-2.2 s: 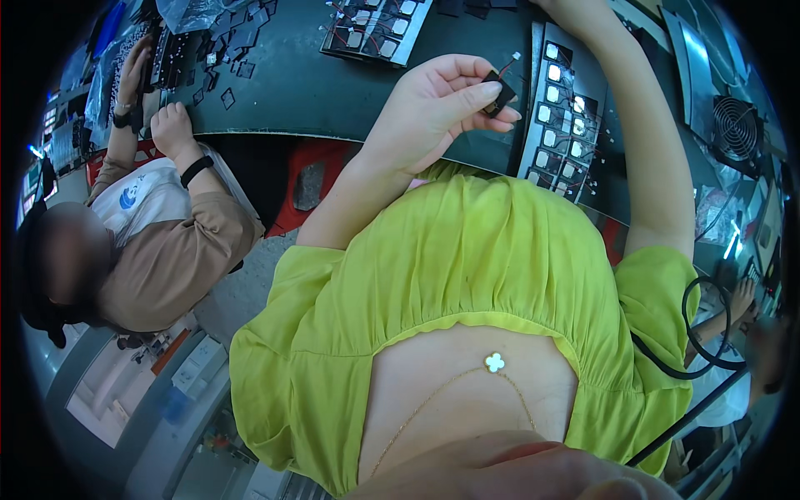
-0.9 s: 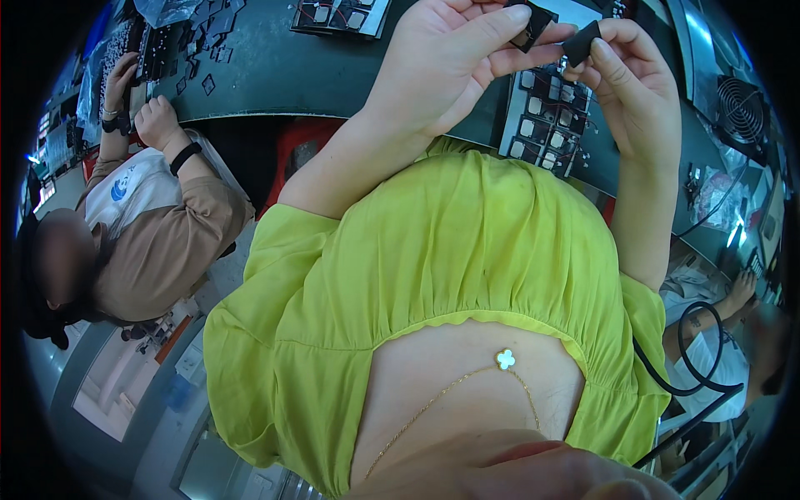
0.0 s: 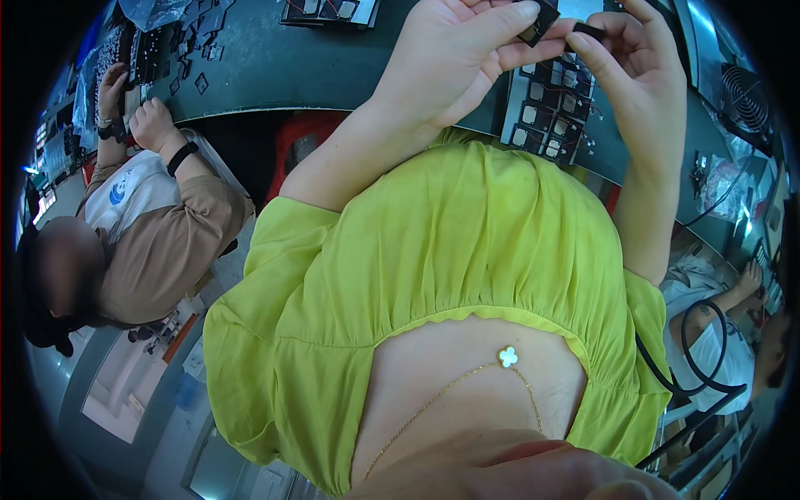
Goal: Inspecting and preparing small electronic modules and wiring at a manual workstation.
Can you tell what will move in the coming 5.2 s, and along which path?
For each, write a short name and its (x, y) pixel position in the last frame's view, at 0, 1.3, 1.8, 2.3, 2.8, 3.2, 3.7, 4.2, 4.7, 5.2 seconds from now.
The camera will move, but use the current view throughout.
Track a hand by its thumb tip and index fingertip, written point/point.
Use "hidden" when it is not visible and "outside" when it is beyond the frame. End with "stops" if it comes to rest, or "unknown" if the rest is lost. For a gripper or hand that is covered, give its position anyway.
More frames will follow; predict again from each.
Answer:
small black wired speaker module: (536, 20) (561, 28) (577, 36) (581, 33) (576, 26) (560, 21) (592, 24) (631, 119) hidden hidden
black square cover pad: (589, 31) (564, 33) (578, 39) (583, 36) (576, 30) (558, 24) (592, 26) (632, 115) hidden hidden
small black wired speaker module: (572, 53) (572, 53) (572, 53) (572, 53) (572, 53) (572, 53) (572, 53) (572, 53) (572, 53) (589, 67)
left hand: (536, 6)/outside (542, 16)/(549, 7) (551, 23)/(562, 12) (556, 26)/(569, 13) (548, 42)/(563, 18) (531, 43)/(541, 17) (536, 42)/(545, 28) outside outside (554, 77)/(559, 65)
right hand: (574, 47)/(569, 19) (554, 69)/(549, 22) (575, 70)/(577, 22) (582, 61)/(589, 13) (551, 47)/outside (544, 40)/(568, 4) (598, 33)/(603, 18) (653, 119)/(659, 110) (605, 69)/(603, 57) (608, 95)/(608, 85)

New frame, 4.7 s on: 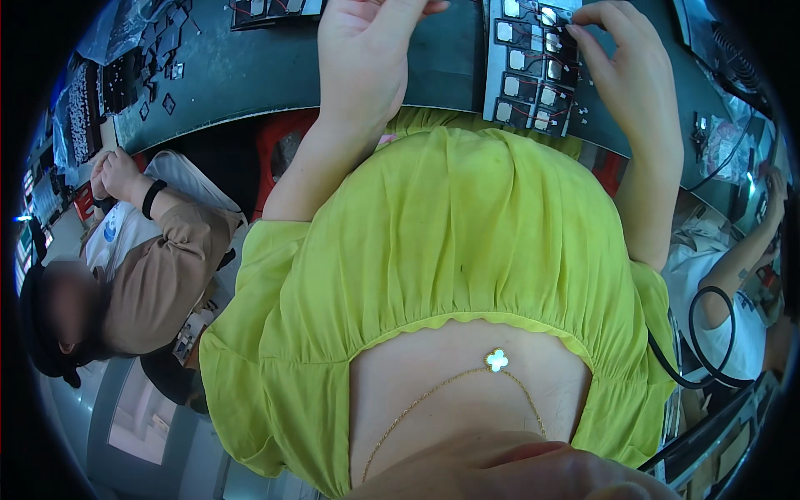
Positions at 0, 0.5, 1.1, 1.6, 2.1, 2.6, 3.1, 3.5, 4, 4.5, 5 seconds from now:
small black wired speaker module: (554, 18) (562, 29) (564, 43) (553, 67) (551, 80) (555, 81) (556, 85) (552, 89) (548, 95) (546, 89) (544, 90)
left hand: outside (529, 49)/(533, 35) (541, 71)/(547, 55) (557, 74)/(570, 55) (555, 93)/(568, 69) (556, 98)/(566, 75) (551, 77)/(562, 72) (544, 85)/(561, 75) (540, 103)/(562, 85) (549, 104)/(551, 85) (542, 104)/(544, 82)
right hand: (587, 35)/(582, 22) (592, 63)/(592, 53) (602, 67)/(603, 61) (591, 88)/(592, 83) (567, 86)/(577, 82) (566, 76)/(573, 74) (580, 74)/(588, 74) (580, 82)/(587, 78) (566, 86)/(574, 84) stops

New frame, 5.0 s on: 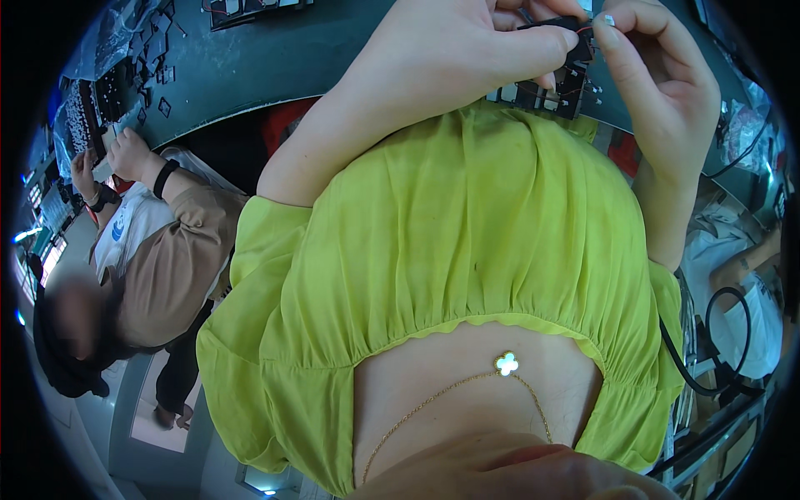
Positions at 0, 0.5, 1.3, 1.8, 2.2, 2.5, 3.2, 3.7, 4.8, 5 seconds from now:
small black wired speaker module: (565, 41) (555, 53) (551, 33) (557, 23) (549, 19) (556, 11) (566, 0) outside (731, 107) (707, 109)
left hand: (564, 58)/(564, 32) (563, 67)/(567, 45) (528, 57)/(541, 22) (527, 63)/(538, 30) (532, 34)/(550, 3) (524, 8)/outside outside outside outside outside
right hand: (590, 33)/(601, 31) (596, 35)/(606, 27) (604, 40)/(590, 24) (653, 65)/(625, 45) (609, 31)/(576, 33) (570, 23)/(541, 32) (583, 21)/(540, 24) (604, 14)/(550, 1) (738, 125)/(728, 110) (719, 125)/(711, 114)

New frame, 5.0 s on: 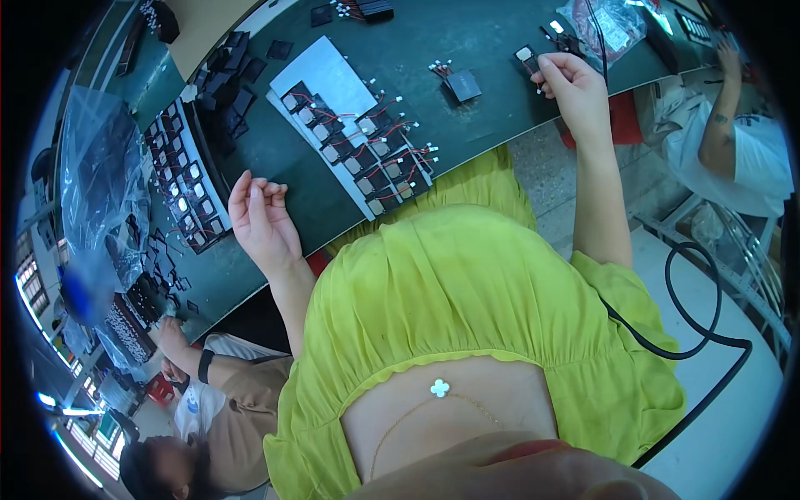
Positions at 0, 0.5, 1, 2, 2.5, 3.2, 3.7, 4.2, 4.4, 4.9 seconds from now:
left hand: (254, 187)/(247, 169) (252, 190)/(248, 176) (249, 189)/(246, 173) (266, 222)/(230, 220) (264, 222)/(233, 217) (268, 220)/(243, 211) (266, 222)/(244, 210) (263, 224)/(243, 213) (263, 223)/(243, 212) (265, 220)/(250, 208)
right hand: (546, 61)/(539, 59) (544, 64)/(538, 65) (541, 68)/(532, 72) (552, 70)/(549, 72) (534, 83)/(540, 80) (546, 78)/(554, 75) (599, 73)/(602, 68) (573, 60)/(588, 57) (569, 60)/(588, 56) (571, 60)/(581, 58)

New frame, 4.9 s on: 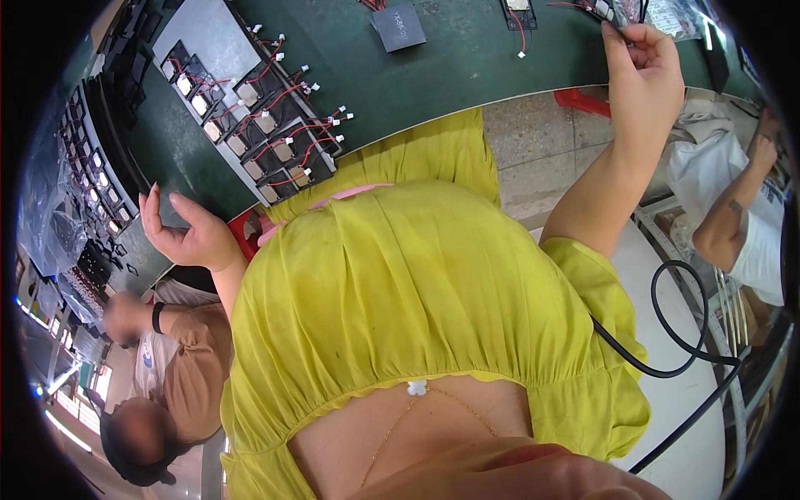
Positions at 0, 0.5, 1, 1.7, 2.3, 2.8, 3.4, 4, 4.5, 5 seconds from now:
small black wired speaker module: (519, 11) (519, 11) (519, 11) (519, 11) (519, 11) (519, 11) (519, 11) (525, 1) (239, 120) (229, 148)
small black wired speaker module: (602, 11) (577, 20) (578, 28) (578, 28) (577, 20) (571, 10) (588, 6) outside hidden hidden
right hand: (604, 26)/(618, 28) (611, 37)/(610, 16) (599, 43)/(580, 9) (617, 34)/(614, 13) (586, 29)/(581, 11) (570, 13)/outside (578, 19)/(584, 6) (543, 27)/(544, 14) (257, 135)/(234, 134) (236, 167)/(228, 155)

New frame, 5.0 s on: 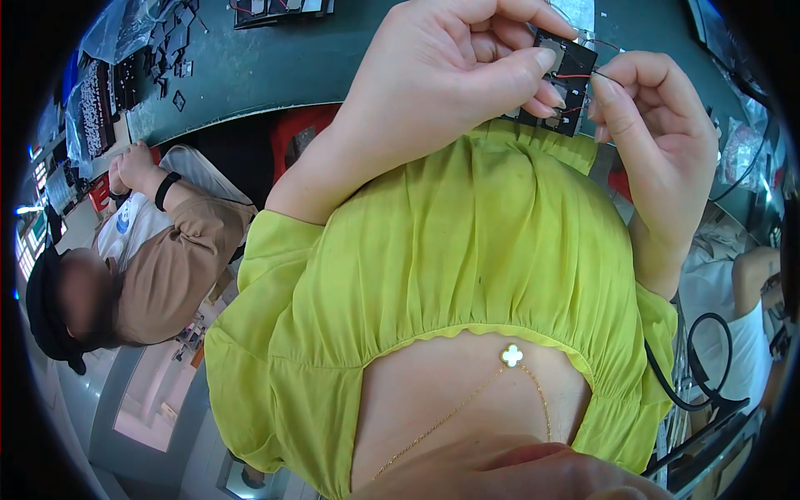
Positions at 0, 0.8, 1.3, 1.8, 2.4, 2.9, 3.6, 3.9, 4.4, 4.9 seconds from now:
small black wired speaker module: (564, 61) (562, 89) (563, 83) (566, 68) (660, 83) (759, 175) (715, 114) hidden hidden hidden
left hand: (526, 61)/(537, 26) (553, 67)/(576, 63) (561, 76)/(577, 66) (557, 60)/(568, 47) (497, 17)/outside outside (372, 29)/outside (374, 29)/outside (381, 26)/outside (378, 32)/(353, 3)
right hand: (592, 87)/(588, 73) (609, 112)/(599, 110) (604, 103)/(601, 90) (611, 88)/(603, 84) (690, 96)/(686, 97) (770, 201)/(769, 190) (726, 136)/(727, 122) (732, 138)/(736, 124) (717, 147)/(729, 131) (720, 102)/(728, 100)

